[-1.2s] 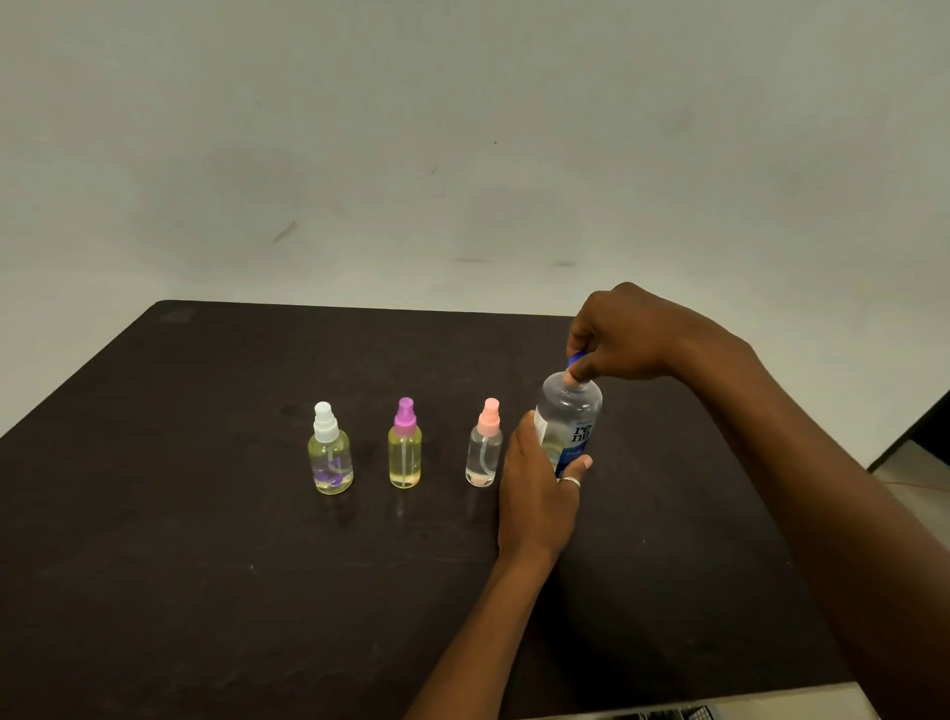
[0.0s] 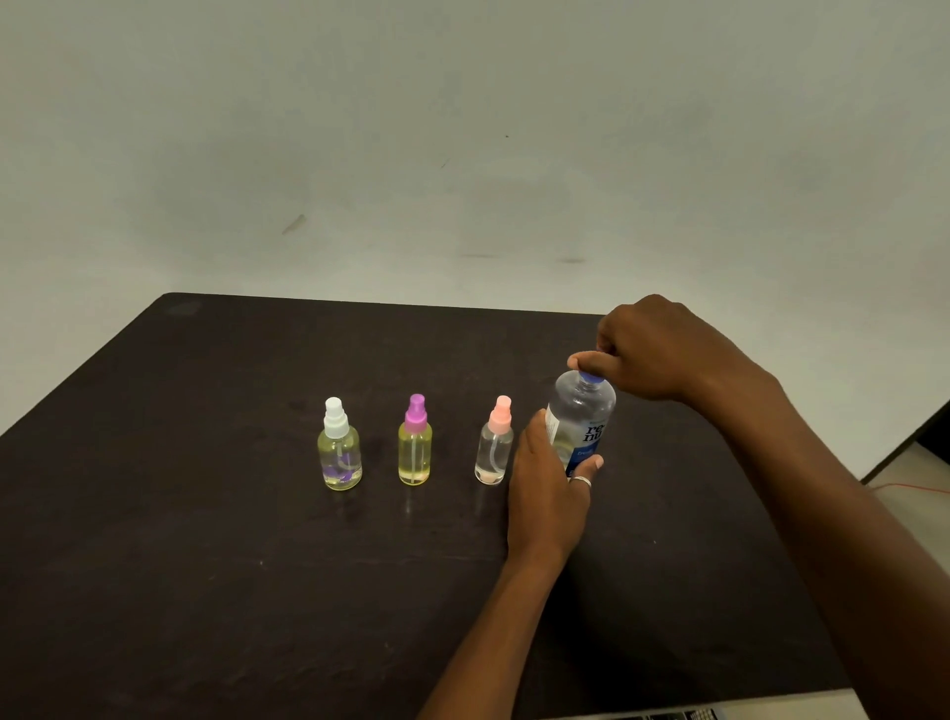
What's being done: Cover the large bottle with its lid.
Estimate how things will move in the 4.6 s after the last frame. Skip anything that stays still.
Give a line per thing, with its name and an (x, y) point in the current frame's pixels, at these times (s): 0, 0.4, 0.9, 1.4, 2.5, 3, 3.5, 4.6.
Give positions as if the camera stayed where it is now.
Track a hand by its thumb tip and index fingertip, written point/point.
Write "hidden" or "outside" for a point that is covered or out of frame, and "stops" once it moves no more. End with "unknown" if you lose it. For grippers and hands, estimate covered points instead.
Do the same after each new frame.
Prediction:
right hand: (567, 354)/(622, 372) (561, 350)/(623, 370) (595, 374)/(576, 357) (559, 347)/(620, 362) (569, 361)/(622, 367) (565, 347)/(622, 368) (605, 370)/(577, 353) (584, 347)/(603, 355)

